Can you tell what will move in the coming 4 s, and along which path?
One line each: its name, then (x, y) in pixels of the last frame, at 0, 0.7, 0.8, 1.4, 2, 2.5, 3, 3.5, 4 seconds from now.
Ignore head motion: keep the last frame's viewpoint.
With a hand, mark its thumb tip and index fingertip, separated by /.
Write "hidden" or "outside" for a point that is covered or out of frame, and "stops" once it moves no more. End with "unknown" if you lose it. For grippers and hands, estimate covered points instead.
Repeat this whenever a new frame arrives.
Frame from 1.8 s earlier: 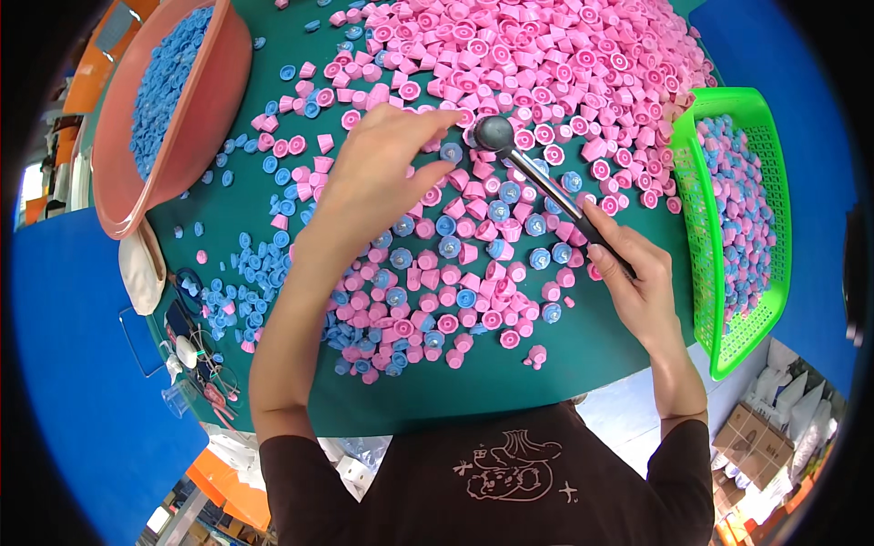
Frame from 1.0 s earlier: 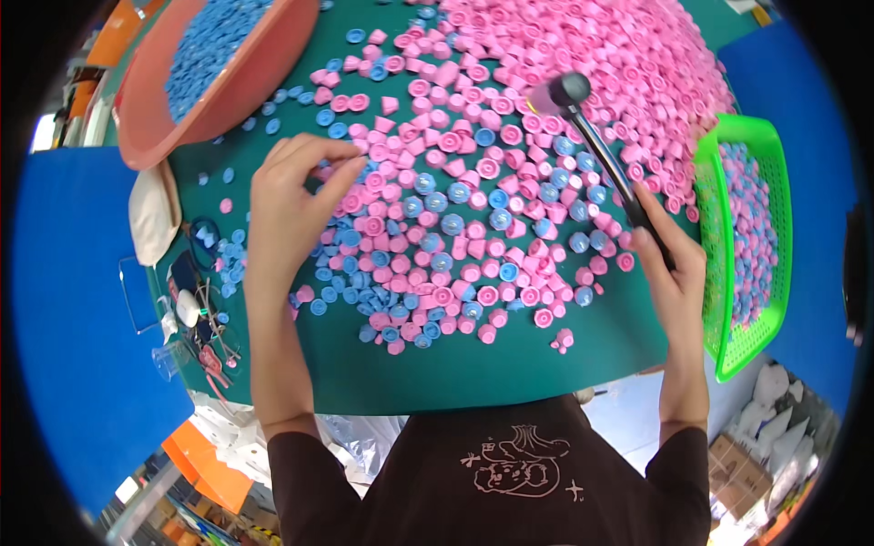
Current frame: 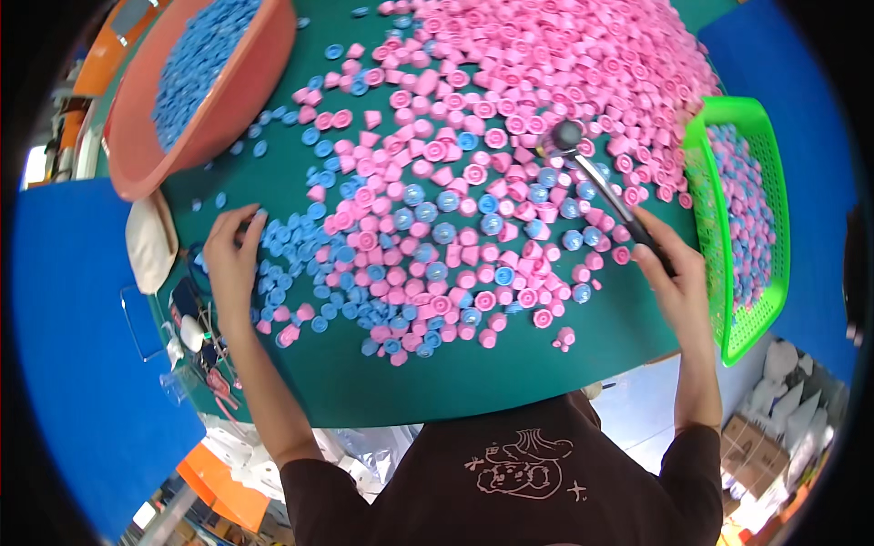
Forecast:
black-handled mallet: (609, 194) (608, 172) (604, 179) (598, 193) (612, 199) (598, 197) (575, 189) (596, 176) (567, 195)
small blue plastic cap: (259, 214) (462, 164) (510, 159) (525, 156) (521, 158) (519, 156) hidden hidden hidden
small blue plastic cap: hidden hidden hidden hidden hidden hidden hidden (267, 148) (268, 172)
left hand: (260, 219)/(253, 207) (449, 179)/(443, 150) (500, 174)/(501, 146) (480, 164)/(473, 138) (524, 169)/(516, 148) (519, 170)/(510, 146) (360, 169)/(344, 147) (272, 148)/(259, 144) (272, 176)/(262, 165)
right hand: (639, 248)/(640, 210) (634, 234)/(634, 194) (633, 236)/(635, 194) (632, 252)/(633, 206) (635, 256)/(640, 212) (628, 256)/(629, 213) (624, 250)/(617, 203) (627, 239)/(625, 196) (619, 250)/(606, 204)

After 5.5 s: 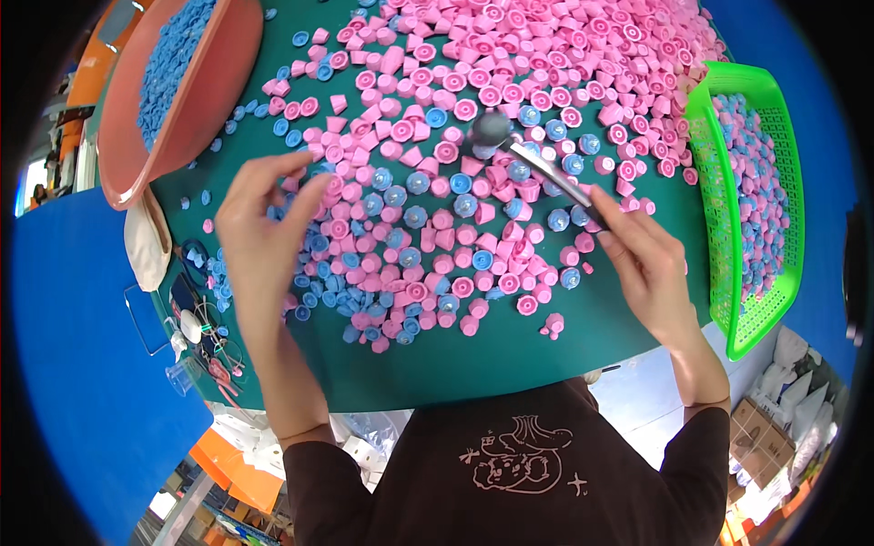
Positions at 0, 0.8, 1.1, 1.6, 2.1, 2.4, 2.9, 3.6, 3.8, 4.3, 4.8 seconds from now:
black-handled mallet: (552, 173) (617, 152) (595, 173) (530, 177) (549, 163) (547, 171) (526, 178) (537, 212) (550, 212) (528, 219) (573, 153)
small blue plastic cap: hidden hidden (269, 235) (247, 228) (298, 187) (445, 151) hidden hidden hidden hidden hidden
small blue plastic cap: hidden hidden hidden hidden hidden hidden hidden (261, 233) (262, 242) (256, 238) (367, 216)
left hand: (322, 185)/(306, 160) (227, 256)/(220, 248) (268, 246)/(259, 233) (248, 238)/(239, 223) (309, 201)/(292, 180) (449, 165)/(441, 141) (383, 180)/(366, 149) (266, 235)/(257, 225) (266, 243)/(256, 236) (262, 244)/(250, 239) (362, 225)/(349, 199)
right hand: (608, 240)/(596, 189) (641, 228)/(641, 183) (621, 235)/(620, 189) (589, 237)/(575, 188) (600, 227)/(592, 180) (597, 233)/(591, 183) (589, 238)/(576, 186) (598, 270)/(582, 225) (604, 272)/(589, 225) (593, 270)/(577, 227) (614, 229)/(590, 196)

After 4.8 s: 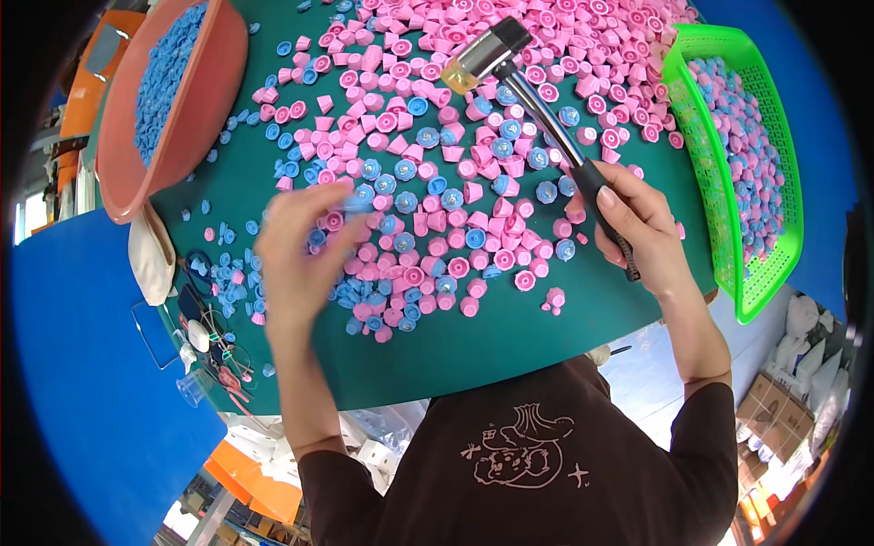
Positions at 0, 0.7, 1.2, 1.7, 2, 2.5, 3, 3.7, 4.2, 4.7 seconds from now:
black-handled mallet: (550, 126) (560, 170) (548, 195) (588, 169) (593, 184) (606, 213) (605, 197) (599, 188) (599, 199) (600, 200)
small blue plastic cap: (355, 203) (444, 166) (440, 169) (445, 160) (445, 160) (445, 160) hidden hidden hidden hidden
left hand: (354, 217)/(339, 193) (438, 181)/(431, 156) (430, 181)/(417, 156) (339, 241)/(331, 230) (493, 242)/(484, 211) (502, 240)/(497, 194) (510, 232)/(491, 187) (297, 271)/(282, 257) stops
right hand: (600, 193)/(573, 167) (605, 230)/(596, 193) (596, 248)/(589, 201) (624, 236)/(620, 189) (628, 250)/(624, 204) (640, 270)/(637, 229) (638, 260)/(636, 220) (635, 248)/(633, 205) (630, 261)/(630, 217) (632, 263)/(631, 224)

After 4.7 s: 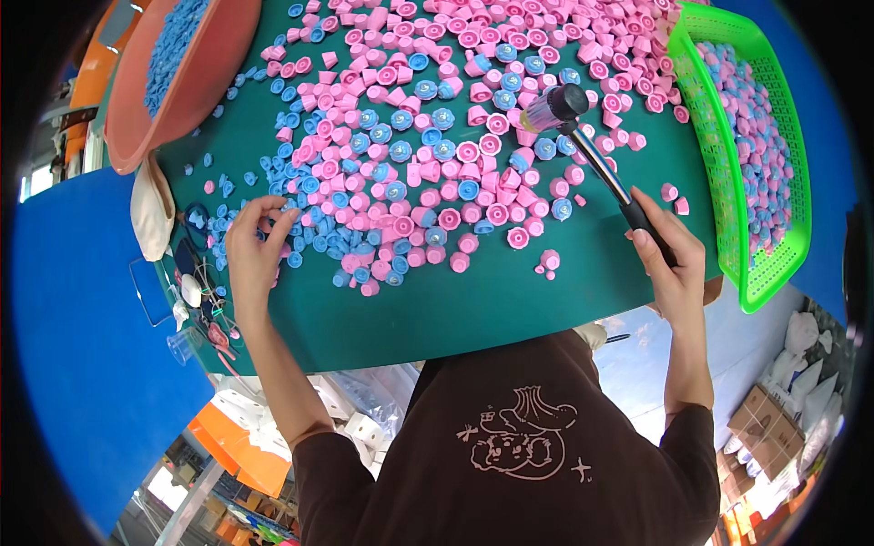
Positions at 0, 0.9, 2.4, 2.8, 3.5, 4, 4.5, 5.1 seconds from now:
black-handled mallet: (602, 167) (572, 186) (586, 158) (587, 157) (559, 177) (591, 138) (594, 144) (595, 150)
small blue plastic cap: (289, 206) (467, 151) hidden hidden hidden hidden hidden hidden
small blue plastic cap: hidden hidden (291, 232) (394, 165) (467, 152) (467, 152) (467, 152) hidden
small blue plastic cap: hidden hidden hidden hidden hidden hidden (276, 224) (482, 111)
left hand: (293, 217)/(284, 205) (466, 166)/(459, 143) (298, 243)/(282, 233) (389, 184)/(374, 163) (436, 155)/(418, 136) (288, 221)/(279, 213) (290, 228)/(278, 218) (465, 134)/(464, 107)
right hand: (633, 233)/(634, 194) (613, 244)/(611, 201) (619, 224)/(617, 179) (621, 225)/(620, 181) (616, 238)/(612, 192) (628, 202)/(626, 157) (629, 211)/(628, 167) (631, 218)/(632, 176)

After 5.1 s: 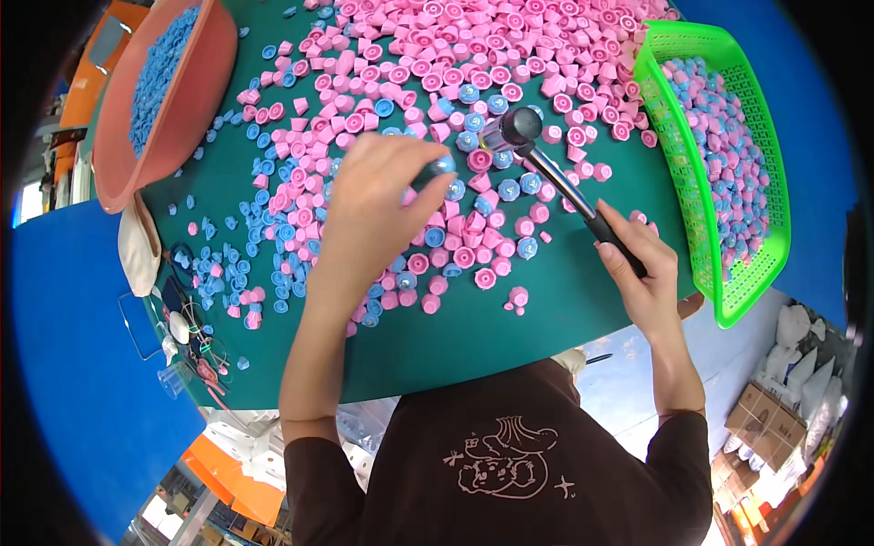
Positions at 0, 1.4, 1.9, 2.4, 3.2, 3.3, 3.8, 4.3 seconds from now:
black-handled mallet: (563, 184) (535, 193) (550, 161) (553, 140) (525, 150) (513, 150) (561, 145) (537, 158)
small blue plastic cap: (442, 164) (439, 160) (409, 156) (409, 156) hidden hidden hidden hidden
small blue plastic cap: hidden hidden hidden hidden (266, 224) (355, 178) (437, 131) (454, 132)
left hand: (434, 178)/(431, 152) (440, 180)/(436, 154) (229, 248)/(219, 239) (260, 246)/(249, 238) (277, 237)/(261, 223) (359, 195)/(345, 169) (441, 146)/(437, 122) (452, 148)/(445, 123)
right hand: (600, 249)/(600, 207) (581, 250)/(575, 207) (596, 228)/(586, 182) (597, 204)/(589, 158) (580, 208)/(572, 161) (574, 209)/(566, 161) (604, 208)/(602, 165) (585, 217)/(581, 170)

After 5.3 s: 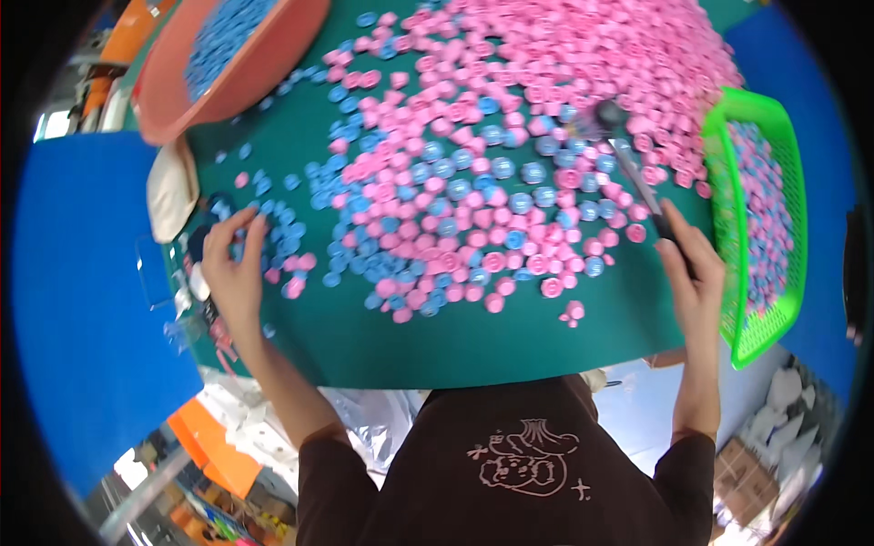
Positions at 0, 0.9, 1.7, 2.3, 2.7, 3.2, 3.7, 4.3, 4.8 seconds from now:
black-handled mallet: (634, 173) (645, 181) (618, 208) (620, 241) (613, 248) (610, 255) (600, 265) (628, 220) (616, 245)
small blue plastic cap: hidden hidden (304, 238) (525, 257) (524, 256) (530, 236) (529, 224) stops
left hand: (258, 225)/(249, 214) (288, 230)/(278, 221) (304, 245)/(292, 235) (504, 264)/(515, 241) (506, 267)/(518, 247) (525, 253)/(527, 229) (523, 240)/(516, 214) (317, 268)/(308, 262) (342, 291)/(327, 282)
right hand: (663, 246)/(666, 205) (666, 245)/(669, 208) (652, 274)/(655, 233) (645, 301)/(651, 261) (639, 309)/(645, 270) (635, 314)/(642, 275) (629, 319)/(634, 282) (646, 288)/(650, 248) (634, 311)/(641, 270)

